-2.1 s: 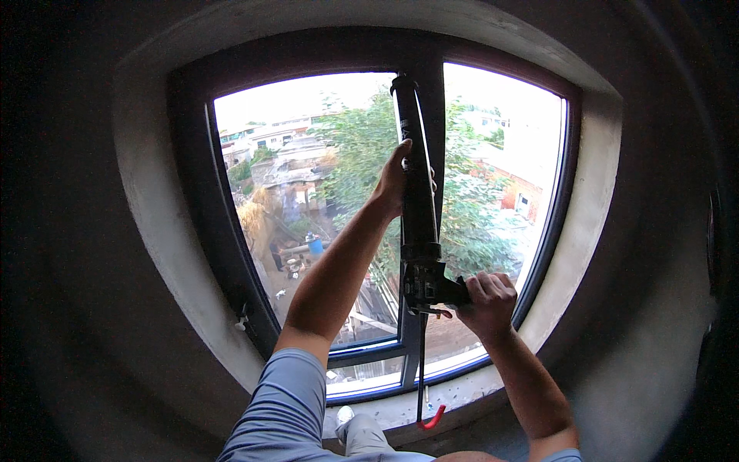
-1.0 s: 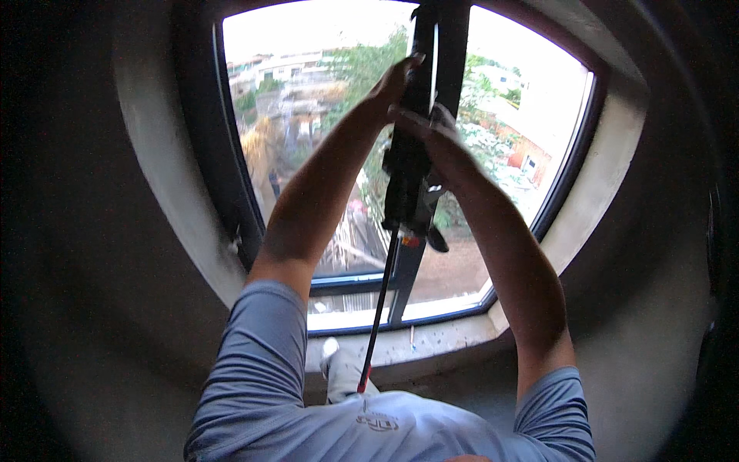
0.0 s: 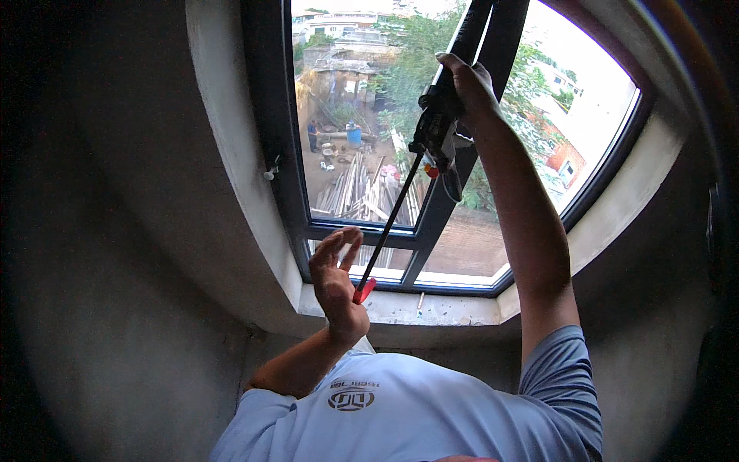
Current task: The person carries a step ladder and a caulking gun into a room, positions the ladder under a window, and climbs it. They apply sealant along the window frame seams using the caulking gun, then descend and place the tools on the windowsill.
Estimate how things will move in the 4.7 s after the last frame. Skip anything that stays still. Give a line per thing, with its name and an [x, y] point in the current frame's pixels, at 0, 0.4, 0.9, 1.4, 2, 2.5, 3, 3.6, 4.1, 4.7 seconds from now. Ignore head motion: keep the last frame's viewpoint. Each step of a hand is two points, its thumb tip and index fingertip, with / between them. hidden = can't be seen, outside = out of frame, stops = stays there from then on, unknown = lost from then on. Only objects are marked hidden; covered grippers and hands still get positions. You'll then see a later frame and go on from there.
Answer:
black caulking gun: [447, 88] [437, 87] [412, 73] [351, 17] outside outside outside [333, 13] [328, 76] [335, 108]
left hand: [331, 290]/[338, 235] [369, 362]/[350, 304] [410, 152]/[399, 129] [330, 68]/[346, 65] [280, 36]/[315, 42] [267, 15]/[302, 23] [258, 11]/[288, 33] [264, 48]/[285, 79] [281, 120]/[287, 153] [293, 155]/[310, 166]
right hand: [439, 55]/[444, 66] [433, 53]/[442, 63] [412, 43]/[413, 53] outside outside outside outside [432, 2]/[412, 5] [424, 49]/[410, 53] [431, 72]/[420, 78]

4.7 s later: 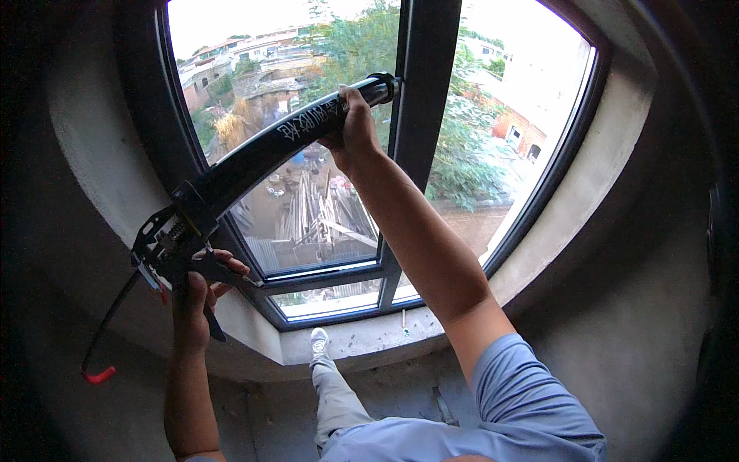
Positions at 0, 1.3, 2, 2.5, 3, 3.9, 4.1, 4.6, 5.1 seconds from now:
black caulking gun: [231, 179] [304, 298] [319, 335] [324, 347] [322, 347] [325, 345] [335, 344] [357, 315] [410, 301]
left hand: [194, 269]/[223, 264] [284, 365]/[283, 371] [309, 391]/[301, 388] [314, 404]/[299, 400] [311, 389]/[304, 378] [317, 383]/[303, 370] [324, 392]/[310, 368] [346, 380]/[329, 339] [392, 346]/[395, 324]
right hand: [344, 89]/[333, 99] [362, 211]/[354, 223] [365, 255]/[358, 269] [366, 269]/[358, 281] [368, 275]/[358, 288] [367, 279]/[354, 292] [374, 276]/[359, 289] [384, 275]/[369, 289] [389, 361]/[385, 340]

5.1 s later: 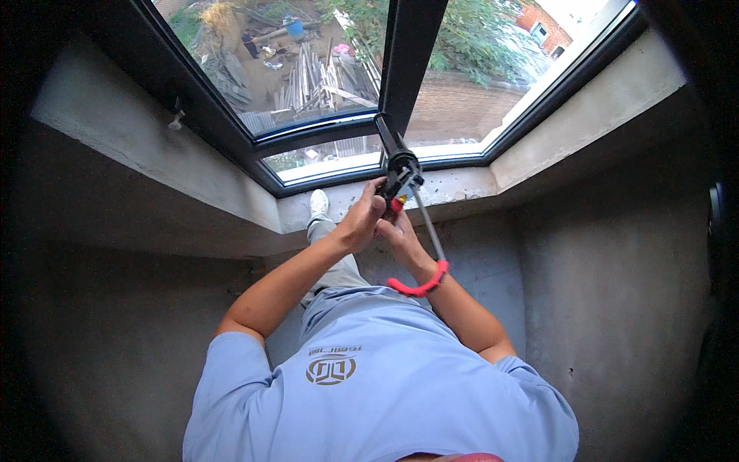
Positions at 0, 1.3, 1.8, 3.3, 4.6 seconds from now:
black caulking gun: [400, 159] [443, 183] [443, 177] [428, 177] [379, 195]
left hand: [376, 204]/[385, 182] [418, 136]/[426, 157] [420, 135]/[428, 152] [404, 136]/[409, 149] [328, 166]/[336, 178]
right hand: [375, 220]/[374, 198] [437, 242]/[444, 229] [430, 233]/[439, 220] [422, 244]/[433, 232] [465, 240]/[420, 255]

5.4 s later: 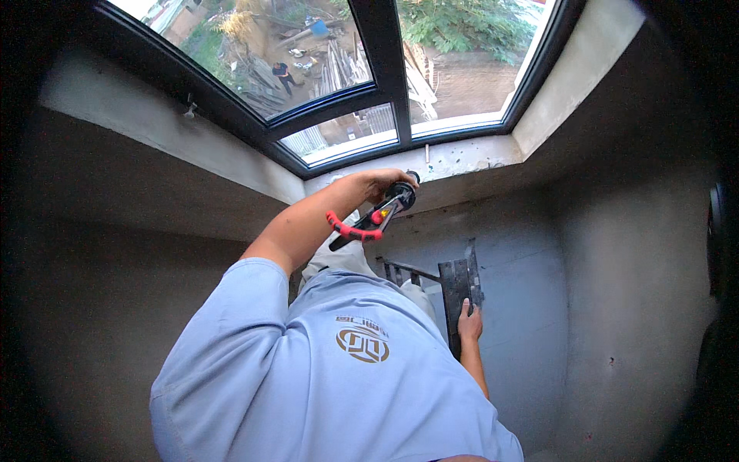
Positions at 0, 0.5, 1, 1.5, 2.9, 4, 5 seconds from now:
black caulking gun: [398, 196] [364, 235] [344, 263] [333, 278] [312, 305] [304, 287] [311, 289]
dark metal step ladder: [453, 289] [441, 300] [443, 321] [448, 327] [454, 298] [418, 300] [420, 296]
left hand: [416, 186]/[408, 195] [378, 236]/[372, 237] [349, 272]/[342, 252] [339, 285]/[332, 264] [320, 309]/[313, 305] [307, 293]/[303, 291] [307, 298]/[304, 294]
right hand: [467, 299]/[477, 302] [450, 310]/[460, 319] [449, 327]/[460, 335] [460, 336]/[473, 341] [509, 310]/[521, 315] [444, 295]/[479, 313] [486, 410]/[496, 396]

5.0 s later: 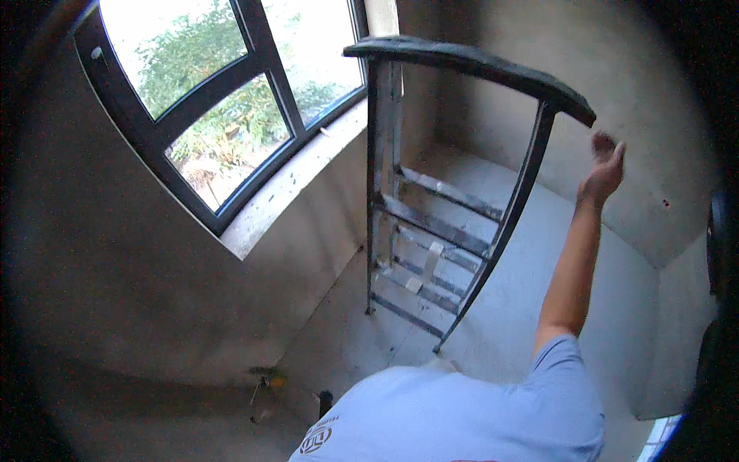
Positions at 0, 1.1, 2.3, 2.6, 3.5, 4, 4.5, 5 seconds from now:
black caulking gun: [326, 403] [388, 426] [374, 351] [380, 308] [356, 254] [310, 187] [311, 183] [309, 173]
dark metal step ladder: [445, 214] [402, 210] [533, 255] [541, 260] [587, 272] [587, 272] hidden hidden
left hand: [330, 416]/[322, 417] [390, 425]/[386, 432] [376, 362]/[351, 347] [382, 322]/[363, 301] [367, 281]/[377, 266] [320, 263]/[302, 241] [281, 259]/[277, 259] [315, 320]/[312, 321]
right hand: [616, 148]/[600, 135] [435, 223]/[432, 231] [578, 251]/[583, 256] [596, 249]/[589, 255] [401, 249]/[392, 243] [342, 196]/[338, 202] [337, 182]/[345, 195] [346, 193]/[354, 197]

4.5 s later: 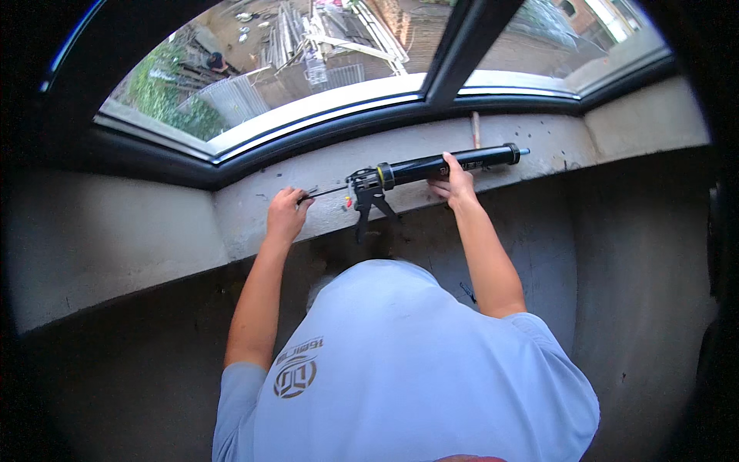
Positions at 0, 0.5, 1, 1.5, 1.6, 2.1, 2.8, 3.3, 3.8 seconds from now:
small blue spray bottle: hidden hidden hidden hidden hidden hidden hidden [292, 279] [312, 231]
small clear bottle cap: hidden hidden hidden hidden hidden hidden hidden [268, 261] [284, 205]
left hand: [312, 201]/[306, 197] [303, 283]/[300, 280] [326, 305]/[322, 298] [328, 306]/[330, 299] [325, 303]/[326, 298] [329, 287]/[324, 279] [329, 286]/[327, 281] [258, 264]/[260, 242] [260, 203]/[287, 185]
right hand: [447, 155]/[443, 168] [443, 192]/[446, 202] [413, 211]/[419, 213] [417, 214]/[422, 214] [416, 213]/[421, 214] [404, 209]/[410, 207] [407, 219]/[412, 215] [357, 236]/[351, 218] [326, 259]/[304, 216]

